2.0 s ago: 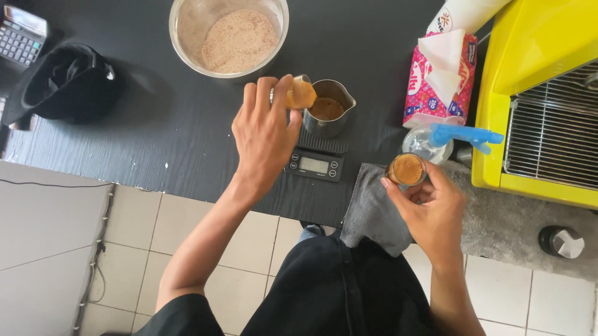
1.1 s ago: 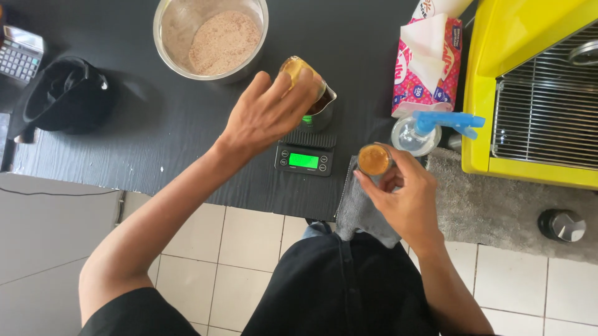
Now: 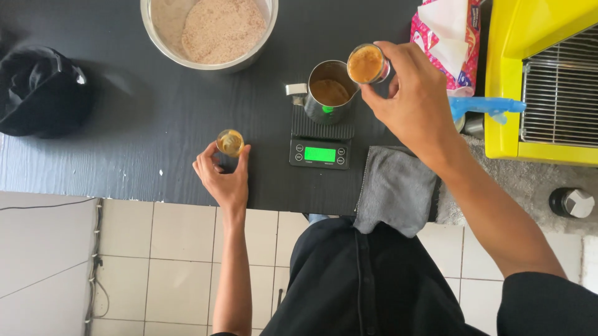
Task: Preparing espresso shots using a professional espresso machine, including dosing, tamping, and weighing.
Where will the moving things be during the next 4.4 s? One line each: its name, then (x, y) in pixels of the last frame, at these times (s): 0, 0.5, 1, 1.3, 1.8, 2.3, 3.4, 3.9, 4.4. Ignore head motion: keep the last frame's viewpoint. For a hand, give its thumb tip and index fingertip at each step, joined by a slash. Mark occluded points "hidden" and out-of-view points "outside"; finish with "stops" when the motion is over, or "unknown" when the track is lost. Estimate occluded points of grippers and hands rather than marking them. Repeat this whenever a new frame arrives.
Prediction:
small shot glass: (230, 143) (227, 137) (228, 135) (229, 138) (230, 139) (229, 139) (230, 143) (303, 189) (361, 195)
small shot glass: (368, 64) (354, 63) (344, 62) (345, 57) (343, 62) (332, 66) (380, 126) (351, 185) (423, 184)
left hand: (248, 148)/(221, 143) (249, 142)/(213, 130) (252, 142)/(211, 126) (253, 144)/(216, 128) (254, 144)/(226, 131) (250, 141)/(222, 130) (248, 147)/(221, 139) (312, 197)/(293, 176) (363, 206)/(359, 176)
right hand: (369, 85)/(374, 48) (368, 69)/(357, 40) (347, 49)/(339, 44) (353, 44)/(343, 38) (348, 52)/(341, 42) (337, 53)/(331, 45) (359, 144)/(379, 107) (340, 196)/(346, 169) (404, 190)/(423, 169)

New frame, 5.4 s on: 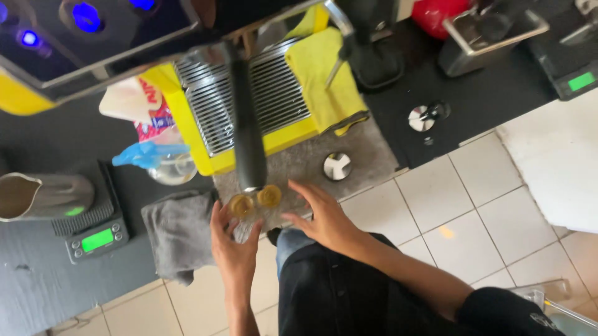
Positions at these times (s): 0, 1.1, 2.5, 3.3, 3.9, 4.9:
left hand: (261, 226)/(217, 203) (417, 199)/(424, 206) (505, 158)/(525, 157) (511, 139)/(526, 131) (549, 67)/(539, 38) (510, 73)/(525, 40)
right hand: (285, 220)/(290, 183) outside (504, 6)/outside (526, 1)/outside outside outside

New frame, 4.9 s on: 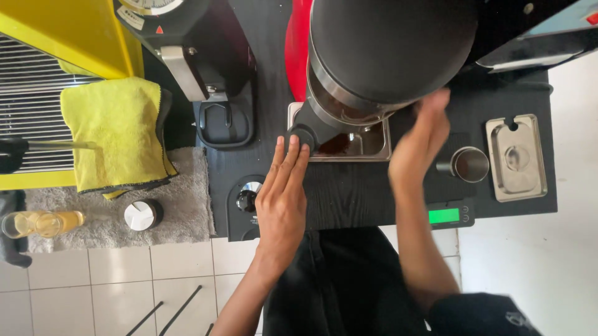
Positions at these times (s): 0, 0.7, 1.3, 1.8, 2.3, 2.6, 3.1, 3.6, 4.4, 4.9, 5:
left hand: (296, 179)/(307, 147) (299, 178)/(308, 149) (285, 173)/(298, 153) (292, 173)/(282, 145) (300, 169)/(282, 136) (291, 153)/(291, 131) (307, 164)/(295, 135) (305, 171)/(297, 143) (304, 166)/(299, 146) (302, 174)/(297, 145) (300, 173)/(296, 143)
right hand: (439, 105)/(411, 80) (462, 77)/(404, 63) (425, 90)/(377, 88) (432, 132)/(384, 134) (443, 126)/(409, 125) (439, 83)/(401, 71) (449, 137)/(401, 118) (449, 145)/(400, 132) (446, 124)/(393, 125) (457, 124)/(403, 129) (466, 96)/(410, 49)

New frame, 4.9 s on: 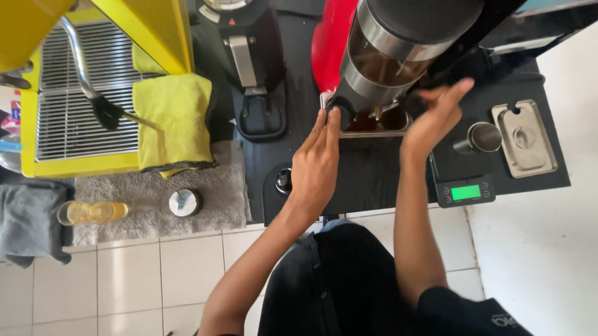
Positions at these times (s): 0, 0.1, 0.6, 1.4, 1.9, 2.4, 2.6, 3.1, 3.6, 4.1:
left hand: (334, 141)/(333, 109) (331, 140)/(332, 109) (325, 143)/(333, 108) (332, 133)/(339, 107) (333, 138)/(341, 115) (333, 137)/(340, 117) (332, 137)/(341, 115) (338, 133)/(343, 117) (333, 133)/(341, 113) (340, 125)/(348, 115)
right hand: (467, 90)/(420, 106) (475, 60)/(426, 39) (471, 42)/(419, 45) (477, 57)/(429, 41) (469, 56)/(419, 57) (466, 78)/(416, 89) (482, 74)/(423, 69) (481, 71)/(442, 44) (471, 67)/(425, 64) (480, 45)/(422, 39)

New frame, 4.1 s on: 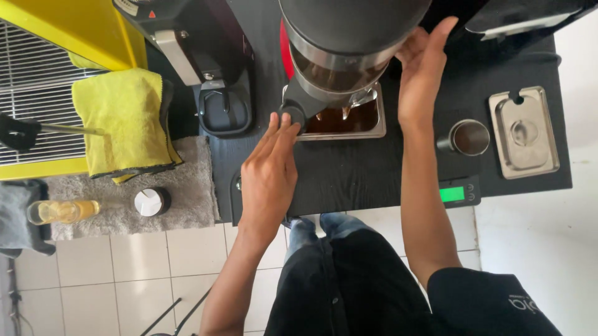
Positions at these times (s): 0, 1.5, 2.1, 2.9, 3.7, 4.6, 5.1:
rectangular steel pan of ground coffee: (337, 118) (337, 118) (337, 118) (334, 121) (324, 117) (326, 111) (322, 122)
metal spoon: (362, 99) (362, 99) (362, 99) (369, 107) (360, 112) (348, 101) (350, 114)
left hand: (291, 136)/(299, 124) (288, 139)/(291, 129) (294, 139)/(286, 116) (351, 148)/(269, 120) (351, 141)/(308, 106) (343, 130)/(308, 93) (348, 152)/(300, 120)
right hand: (452, 29)/(386, 19) (410, 89)/(372, 89) (414, 50)/(395, 61) (361, 112)/(366, 123) (317, 159)/(330, 112) (311, 143)/(321, 107) (335, 115)/(345, 128)

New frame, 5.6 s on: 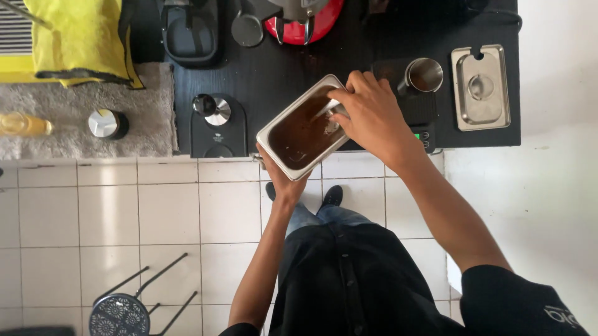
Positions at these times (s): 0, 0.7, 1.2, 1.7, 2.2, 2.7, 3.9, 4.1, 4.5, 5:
rectangular steel pan of ground coffee: (306, 128) (320, 135) (319, 129) (340, 119) (365, 116) (337, 132) (315, 134) (314, 135) (313, 133) (324, 140)
metal spoon: (325, 110) (322, 125) (326, 116) (380, 83) (435, 74) (481, 68) (451, 78) (454, 81) (497, 73) (389, 108)
left hand: (318, 158)/(276, 131) (319, 164)/(278, 128) (320, 162)/(280, 120) (337, 150)/(290, 109) (364, 149)/(322, 116) (342, 163)/(298, 135) (325, 165)/(277, 141) (324, 165)/(278, 140) (321, 168)/(268, 138) (318, 164)/(283, 140)
right hand: (340, 114)/(334, 95) (344, 119)/(352, 126) (359, 107)/(362, 117) (427, 66)/(429, 74) (480, 53)/(476, 67) (533, 44)/(536, 58) (460, 73)/(466, 85) (462, 90)/(469, 98) (555, 68)/(556, 85) (418, 110)/(417, 120)

